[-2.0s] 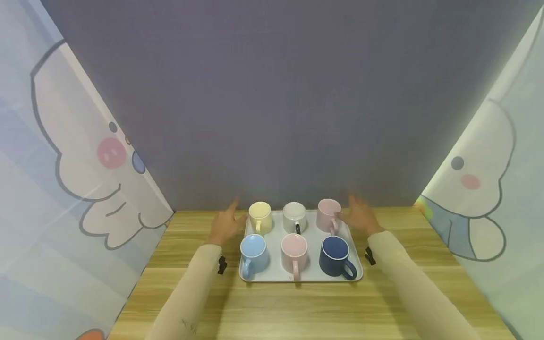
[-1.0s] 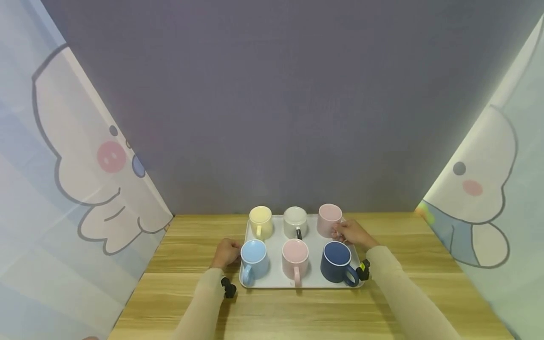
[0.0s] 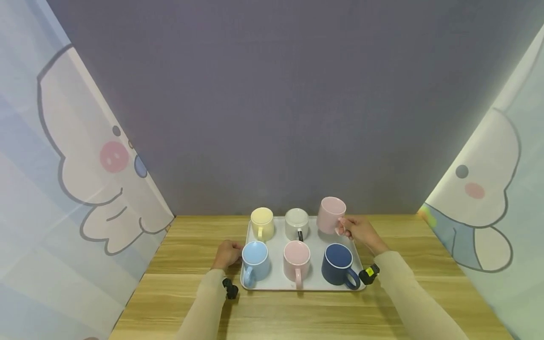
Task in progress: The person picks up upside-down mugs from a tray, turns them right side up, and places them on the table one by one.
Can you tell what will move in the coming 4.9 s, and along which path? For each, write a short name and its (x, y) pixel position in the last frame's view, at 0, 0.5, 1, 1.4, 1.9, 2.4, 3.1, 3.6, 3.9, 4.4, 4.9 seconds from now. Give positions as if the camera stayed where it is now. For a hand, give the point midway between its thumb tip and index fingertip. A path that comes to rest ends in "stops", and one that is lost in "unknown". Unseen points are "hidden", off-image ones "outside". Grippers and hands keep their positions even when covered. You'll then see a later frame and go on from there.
pink mug: (331, 215) (330, 212) (327, 211) (322, 212) (320, 211) (319, 210) (306, 212) (300, 211) (275, 204) (236, 206) (234, 216)
left hand: (240, 257) (239, 257) (239, 256) (238, 257) (238, 257) (239, 236) (300, 231) (296, 230) (273, 223) (231, 223) (229, 231)
right hand: (342, 228) (341, 225) (339, 225) (336, 226) (333, 226) (331, 225) (319, 229) (310, 233) (336, 233) (364, 262) (363, 267)

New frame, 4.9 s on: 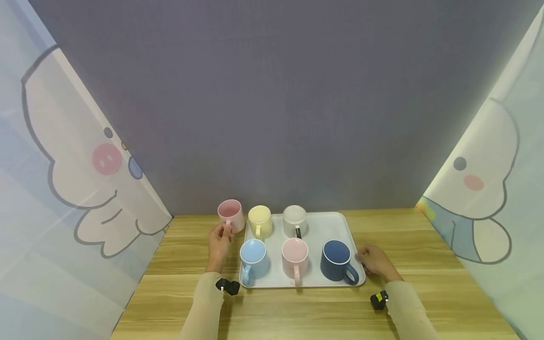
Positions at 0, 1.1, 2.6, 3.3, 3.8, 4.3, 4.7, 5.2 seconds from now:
yellow mug: (260, 221) (260, 221) (260, 221) (259, 222) (259, 221) (258, 219) (259, 213) (259, 208)
left hand: (227, 231) (227, 234) (254, 237) (254, 238) (250, 235) (250, 232) (250, 226) (251, 219)

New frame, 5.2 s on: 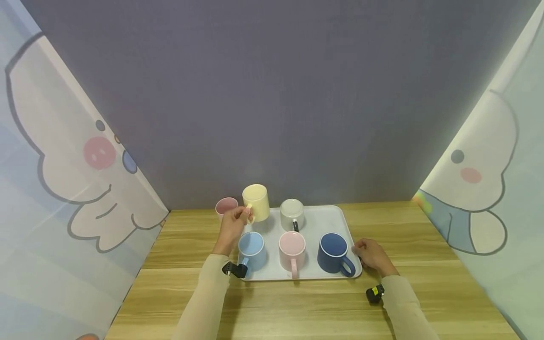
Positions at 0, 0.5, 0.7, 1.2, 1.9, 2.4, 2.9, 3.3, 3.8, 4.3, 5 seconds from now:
yellow mug: (256, 202) (259, 201) (263, 200) (274, 201) (283, 201) (290, 201) (294, 201) (296, 197) (319, 200) (341, 202) (360, 205)
left hand: (248, 214) (251, 211) (253, 211) (263, 214) (270, 215) (279, 217) (282, 218) (292, 223) (242, 226) (233, 248) (234, 250)
right hand: (359, 255) (359, 255) (359, 255) (357, 243) (317, 229) (301, 226) (302, 221) (307, 216) (325, 221) (347, 221) (364, 221)

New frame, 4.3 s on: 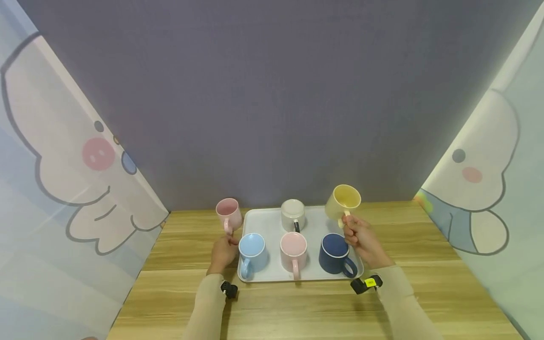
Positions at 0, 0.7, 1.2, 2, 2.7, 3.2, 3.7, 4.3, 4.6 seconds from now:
yellow mug: (343, 203) (362, 205) stops
dark blue mug: (334, 254) (334, 254) (334, 254) (334, 254) (334, 254) (334, 254) (334, 253) (331, 243) (326, 229)
right hand: (349, 222) (365, 221) (367, 222) (367, 222) (357, 242) (352, 268) (351, 271) (346, 258) (339, 242)

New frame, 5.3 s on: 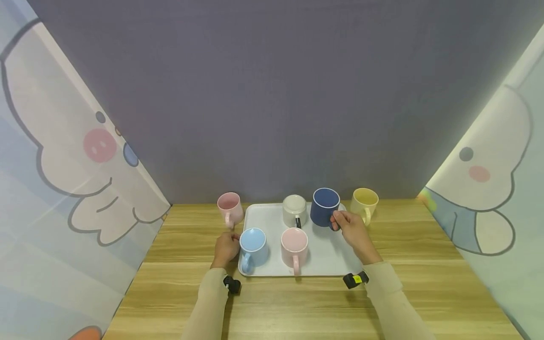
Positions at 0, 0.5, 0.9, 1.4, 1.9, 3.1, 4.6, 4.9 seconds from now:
dark blue mug: (325, 208) (326, 206) (324, 201) (321, 201) (314, 200) (300, 199) (200, 210) (203, 217)
left hand: (235, 245) (235, 245) (235, 245) (235, 244) (251, 218) (292, 216) (200, 224) (201, 231)
right hand: (336, 220) (337, 218) (342, 214) (338, 216) (330, 215) (315, 222) (362, 246) (361, 246)

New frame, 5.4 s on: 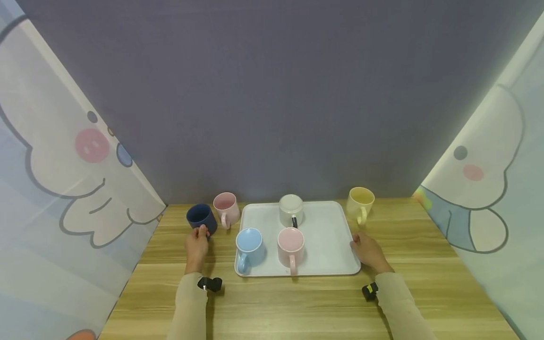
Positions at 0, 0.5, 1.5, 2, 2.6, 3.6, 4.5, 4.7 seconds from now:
light blue mug: (250, 247) (250, 247) (252, 245) (254, 238) (257, 224) (264, 206) (274, 209) (275, 209)
left hand: (200, 232) (198, 233) (245, 266) (247, 253) (249, 239) (251, 220) (254, 223) (254, 224)

